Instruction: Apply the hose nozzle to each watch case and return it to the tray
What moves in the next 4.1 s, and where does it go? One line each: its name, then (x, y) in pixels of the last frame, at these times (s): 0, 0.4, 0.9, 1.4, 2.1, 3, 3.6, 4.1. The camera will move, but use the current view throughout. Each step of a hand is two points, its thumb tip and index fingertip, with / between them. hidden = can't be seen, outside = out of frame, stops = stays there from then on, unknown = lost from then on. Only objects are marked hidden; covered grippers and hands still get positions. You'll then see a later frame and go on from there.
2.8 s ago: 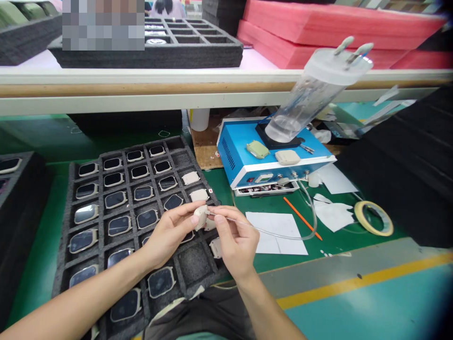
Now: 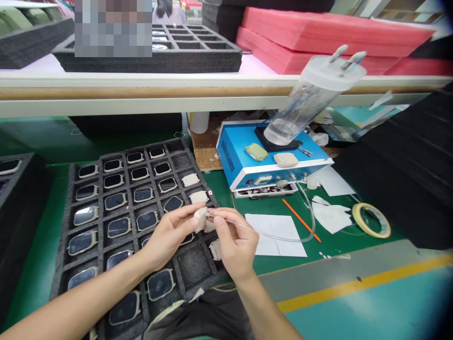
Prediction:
beige watch case: (201, 219) (201, 220) (201, 219) (200, 220) (201, 220) (188, 164) (182, 169) (182, 169)
clear hose with nozzle: (273, 236) (272, 237) (273, 237) (272, 237) (272, 237) (304, 252) (282, 225) (267, 245)
beige watch case: (185, 238) (185, 238) (185, 238) (185, 238) (185, 238) (185, 238) (185, 238) (190, 221)
left hand: (204, 217)/(207, 204) (204, 218)/(207, 205) (204, 218)/(207, 204) (204, 219)/(206, 205) (204, 219)/(207, 205) (185, 160)/(190, 157) (189, 246)/(185, 243) (197, 224)/(195, 209)
right hand: (217, 218)/(209, 215) (218, 218)/(210, 215) (217, 218)/(210, 215) (217, 218)/(209, 215) (217, 219)/(211, 216) (223, 228)/(216, 226) (232, 222)/(224, 218) (218, 228)/(213, 223)

